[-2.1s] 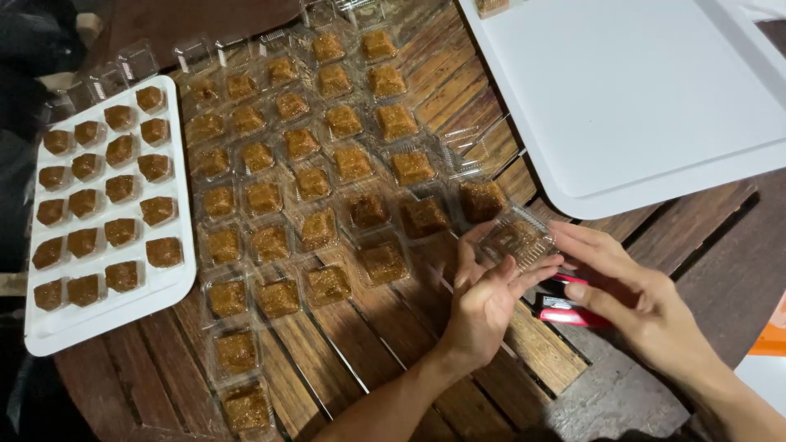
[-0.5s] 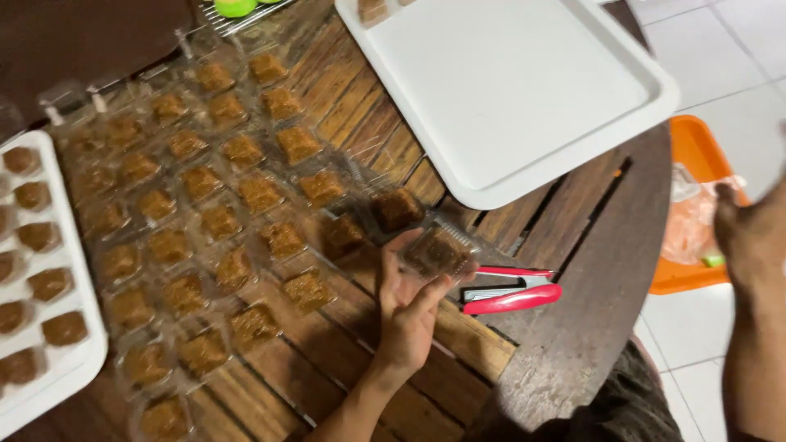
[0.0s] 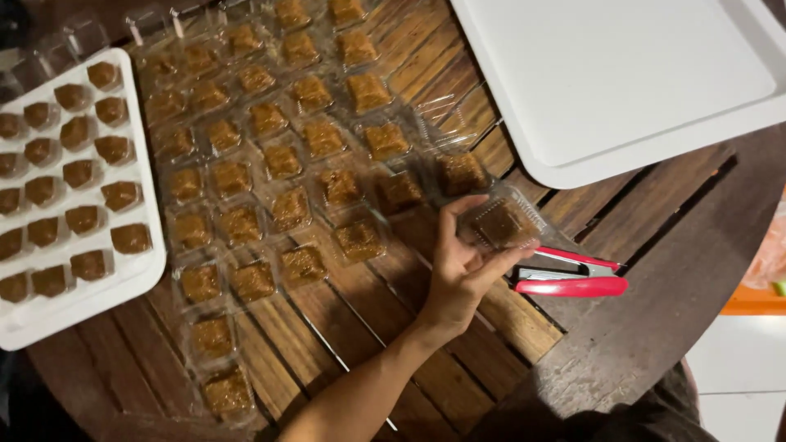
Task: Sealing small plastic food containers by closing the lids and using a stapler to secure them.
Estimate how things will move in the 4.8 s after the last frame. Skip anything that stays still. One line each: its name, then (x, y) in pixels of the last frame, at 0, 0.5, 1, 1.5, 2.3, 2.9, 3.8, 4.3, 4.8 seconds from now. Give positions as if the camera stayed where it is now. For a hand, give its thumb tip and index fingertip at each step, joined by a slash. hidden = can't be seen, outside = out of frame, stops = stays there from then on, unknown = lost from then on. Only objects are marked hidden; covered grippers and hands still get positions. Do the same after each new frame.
red stapler: (570, 277) (570, 277) (562, 278) (564, 274) (545, 268) (554, 275) (564, 279) (554, 273) (547, 269)
clear container with brown cake: (501, 223) (496, 218) (495, 219) (496, 222) (492, 221) (485, 226) (490, 230) stops
left hand: (525, 257)/(491, 203) (515, 248)/(488, 199) (517, 249)/(486, 198) (516, 255)/(490, 200) (512, 251)/(488, 202) (509, 248)/(485, 201) (511, 253)/(489, 202) stops

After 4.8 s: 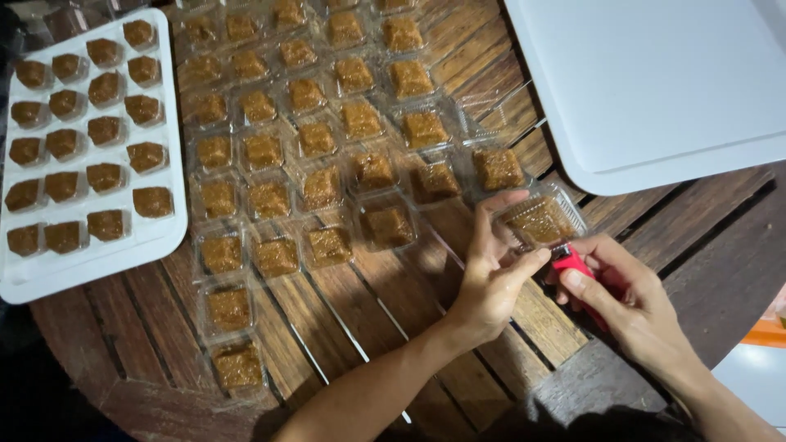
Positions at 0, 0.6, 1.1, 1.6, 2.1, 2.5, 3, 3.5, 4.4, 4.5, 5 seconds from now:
red stapler: (575, 273) (560, 285) (579, 303) stops
clear container with brown cake: (540, 221) (523, 209) (616, 209) outside outside outside outside stops
left hand: (546, 254)/(525, 198) (534, 238)/(504, 192) (596, 283)/(571, 204) (579, 261)/(588, 223) (584, 253)/(588, 230) (583, 248)/(588, 230) (575, 253)/(585, 233) (566, 260)/(580, 242) (543, 243)/(548, 232) (542, 241)/(548, 232) (548, 250)/(545, 236)
right hand: (565, 275)/(553, 265) (533, 316)/(550, 253) (620, 232)/(603, 206) (709, 21)/outside outside outside (634, 109)/(614, 96) (655, 163)/(640, 171) (512, 127)/(508, 123) (517, 124)/(514, 122) (529, 108)/(512, 98)

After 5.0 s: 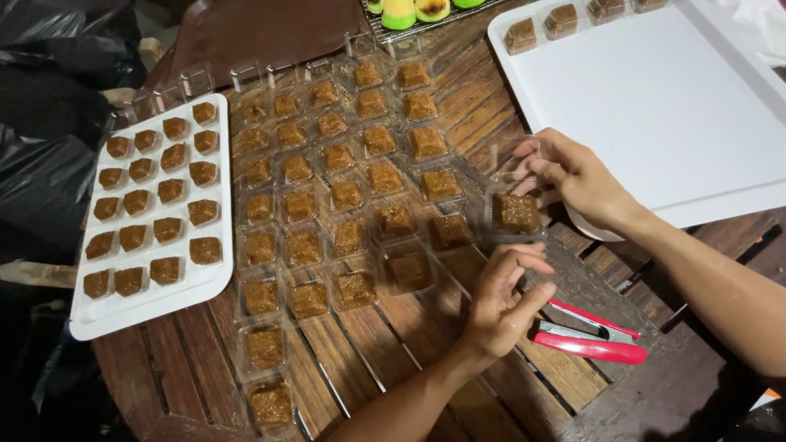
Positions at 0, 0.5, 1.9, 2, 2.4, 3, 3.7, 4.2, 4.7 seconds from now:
red stapler: (589, 336) (589, 336) (589, 336) (566, 333) (573, 300) (571, 303) (582, 298) (589, 326) (589, 326)
clear container with brown cake: (516, 210) (546, 241) (514, 234) (514, 236) (523, 239) (534, 245) (533, 250) (531, 243) (588, 176)
left hand: (553, 284)/(549, 272) (492, 250)/(510, 235) (522, 262)/(487, 218) (523, 263)/(487, 218) (533, 269)/(497, 223) (543, 274)/(505, 231) (535, 274)/(504, 239) (533, 270)/(499, 234) (556, 295)/(528, 243)
right hand: (528, 161)/(513, 153) (555, 186)/(528, 179) (568, 366)/(554, 282) (551, 361)/(550, 288) (564, 324)/(554, 281) (565, 312)/(551, 284) (578, 310)/(560, 286) (574, 299)/(560, 271) (636, 174)/(629, 182)

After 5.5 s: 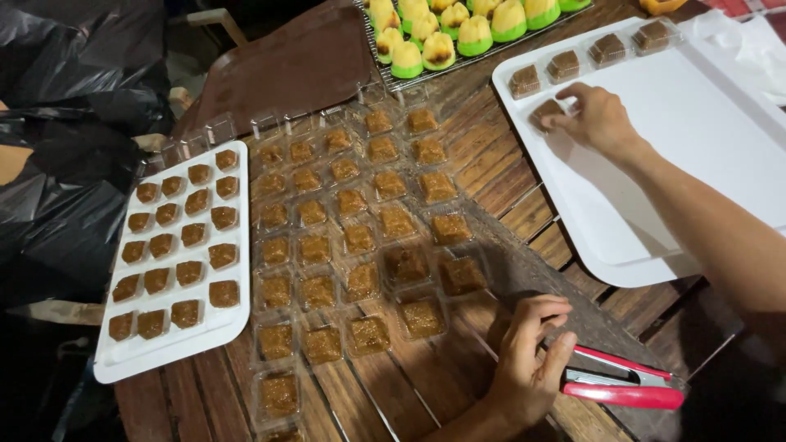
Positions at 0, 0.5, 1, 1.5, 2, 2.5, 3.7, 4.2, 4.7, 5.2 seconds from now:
red stapler: (621, 382) (621, 382) (621, 382) (621, 382) (621, 382) (621, 382) (621, 382) (593, 358) (596, 343) (595, 337)
clear container with brown cake: (549, 117) (536, 107) stops
clear container with brown cake: (421, 120) (421, 120) (421, 120) (409, 120) (412, 106) (509, 200) (543, 301) (526, 290) (538, 301) (539, 298)
left hand: (568, 334)/(568, 309) (571, 337)/(578, 322) (572, 337)/(579, 324) (561, 331)/(569, 318) (563, 331)/(573, 316) (551, 329)/(526, 271) (545, 323)/(523, 266) (530, 312)/(502, 258) (551, 321)/(521, 263) (549, 321)/(524, 265)
right hand: (545, 118)/(558, 99) (502, 106)/(514, 110) (446, 109)/(450, 117) (436, 107)/(436, 111) (441, 88)/(440, 92) (549, 169)/(551, 180) (588, 290)/(565, 258) (588, 391)/(580, 325) (586, 367)/(565, 319) (589, 355)/(569, 325)

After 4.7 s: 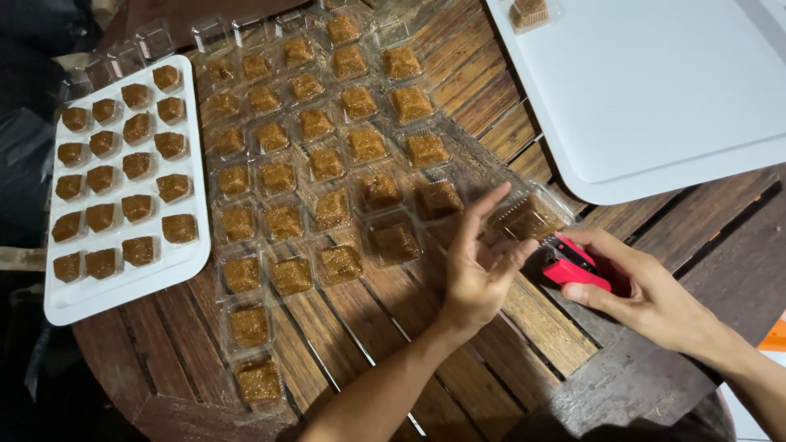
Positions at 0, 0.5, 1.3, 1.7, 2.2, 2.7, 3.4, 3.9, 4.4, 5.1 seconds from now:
red stapler: (577, 269) (576, 264) (566, 290) (584, 297) stops
clear container with brown cake: (532, 217) (532, 216) (516, 214) (555, 212) (621, 15) outside stops
clear container with brown cake: (400, 63) (400, 63) (400, 63) (400, 63) (400, 63) (400, 63) (400, 63) (413, 36) (452, 54) (540, 227)
left hand: (535, 247)/(507, 188) (534, 248)/(511, 191) (527, 245)/(497, 193) (552, 264)/(519, 195) (551, 269)/(548, 225) (542, 260)/(548, 227) (544, 259)/(555, 236) (541, 253)/(550, 233) (517, 242)/(522, 208) (513, 236)/(523, 202)
right hand: (566, 292)/(547, 247) (570, 281)/(551, 253) (558, 327)/(562, 247) (574, 237)/(571, 220) (633, 13)/(647, 16) outside (423, 34)/(425, 30) outside (488, 5)/(469, 4) (556, 177)/(529, 171)

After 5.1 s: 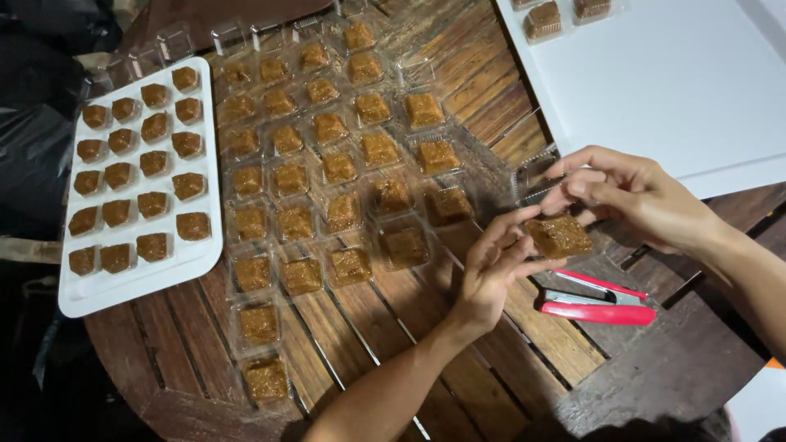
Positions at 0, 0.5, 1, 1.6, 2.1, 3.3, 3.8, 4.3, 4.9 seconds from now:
red stapler: (596, 302) (596, 302) (596, 302) (596, 282) (618, 267) (649, 261) (607, 292) stops
clear container with brown cake: (558, 233) (555, 231) (540, 216) (536, 213) (531, 215) (552, 229) (552, 226) (554, 230) (557, 232)
left hand: (529, 242)/(539, 209) (503, 228)/(531, 209) (538, 251)/(507, 199) (538, 252)/(502, 194) (540, 251)/(507, 195) (562, 272)/(527, 210) (558, 271)/(524, 204) (561, 272)/(530, 209) (561, 274)/(528, 212)
right hand: (572, 185)/(545, 178) (623, 224)/(557, 214) (643, 218)/(607, 197) (596, 316)/(586, 256) (613, 287)/(587, 252) (600, 263)/(605, 237) (597, 298)/(567, 279) (593, 284)/(565, 284) (586, 278)/(570, 292)

